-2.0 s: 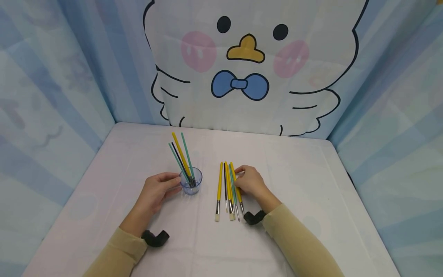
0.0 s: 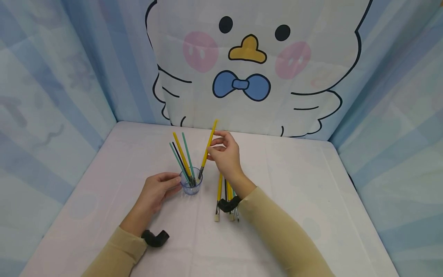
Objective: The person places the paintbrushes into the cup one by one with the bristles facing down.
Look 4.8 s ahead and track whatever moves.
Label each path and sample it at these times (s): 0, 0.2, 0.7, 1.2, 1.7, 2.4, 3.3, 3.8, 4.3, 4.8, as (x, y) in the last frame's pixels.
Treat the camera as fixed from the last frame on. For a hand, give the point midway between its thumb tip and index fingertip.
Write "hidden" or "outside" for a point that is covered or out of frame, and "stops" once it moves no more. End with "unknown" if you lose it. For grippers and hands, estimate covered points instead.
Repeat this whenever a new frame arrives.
wide yellow paintbrush: (207, 151) (202, 155) (194, 159) stops
right hand: (211, 140) (205, 143) (197, 149) (196, 152) (204, 155) (218, 160) (234, 172) stops

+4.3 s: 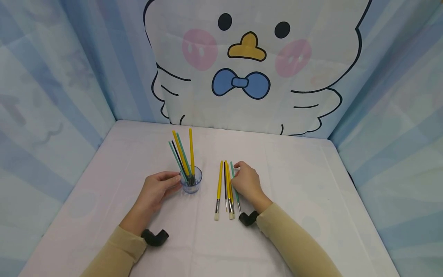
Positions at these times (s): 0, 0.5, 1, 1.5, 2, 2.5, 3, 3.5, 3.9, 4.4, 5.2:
green paintbrush: (236, 190) (239, 189) (233, 185) (228, 176) (221, 164) (209, 150) (202, 153) (196, 158) stops
right hand: (237, 173) (236, 172) (231, 168) (228, 160) (226, 147) (215, 135) (206, 139) (198, 146) (195, 150) (203, 154) (221, 160)

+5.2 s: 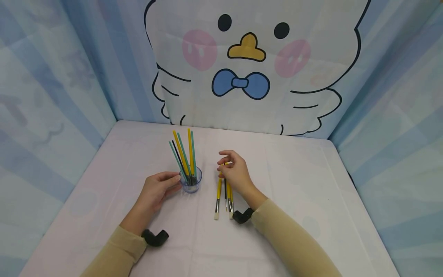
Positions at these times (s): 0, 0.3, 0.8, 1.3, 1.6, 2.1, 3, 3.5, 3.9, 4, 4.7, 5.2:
thin yellow paintbrush: (231, 190) (231, 190) (231, 190) (231, 190) (231, 189) (231, 189) (235, 187) (232, 180) (226, 170) (223, 168) (214, 152) (205, 156)
right hand: (221, 160) (227, 161) (233, 169) (232, 172) (231, 173) (232, 173) (233, 173) (232, 165) (228, 156) (227, 154) (220, 140) (210, 145)

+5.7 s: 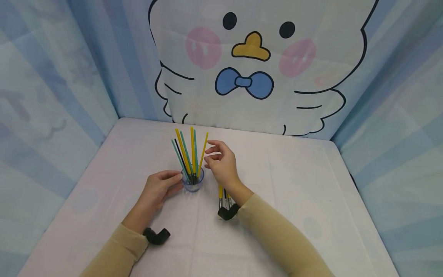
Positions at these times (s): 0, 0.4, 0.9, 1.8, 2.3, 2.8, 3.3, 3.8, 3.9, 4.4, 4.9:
wide yellow paintbrush: (228, 193) (228, 193) (228, 193) (228, 193) (230, 189) (230, 189) (231, 187) (230, 182) (228, 181) (223, 168) (219, 157)
right hand: (208, 149) (215, 153) (224, 158) (227, 171) (229, 172) (228, 172) (229, 171) (228, 166) (228, 164) (228, 153) (228, 143)

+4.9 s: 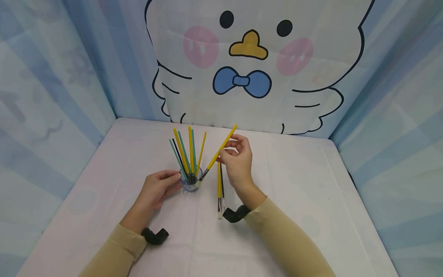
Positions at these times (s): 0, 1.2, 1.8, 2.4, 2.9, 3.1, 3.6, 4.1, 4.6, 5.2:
wide yellow paintbrush: (217, 156) (201, 158) stops
right hand: (226, 142) (206, 148) (209, 153) (221, 158) (226, 163) (226, 167) (223, 171) stops

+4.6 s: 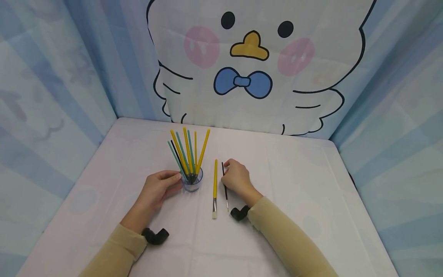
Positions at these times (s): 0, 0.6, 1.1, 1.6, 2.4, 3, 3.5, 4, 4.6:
thin black paintbrush: (226, 187) (228, 186) (227, 183) (221, 160) (206, 163) stops
right hand: (226, 172) (226, 172) (226, 168) (230, 148) (214, 152) (212, 156) (219, 161) (218, 167) (216, 169)

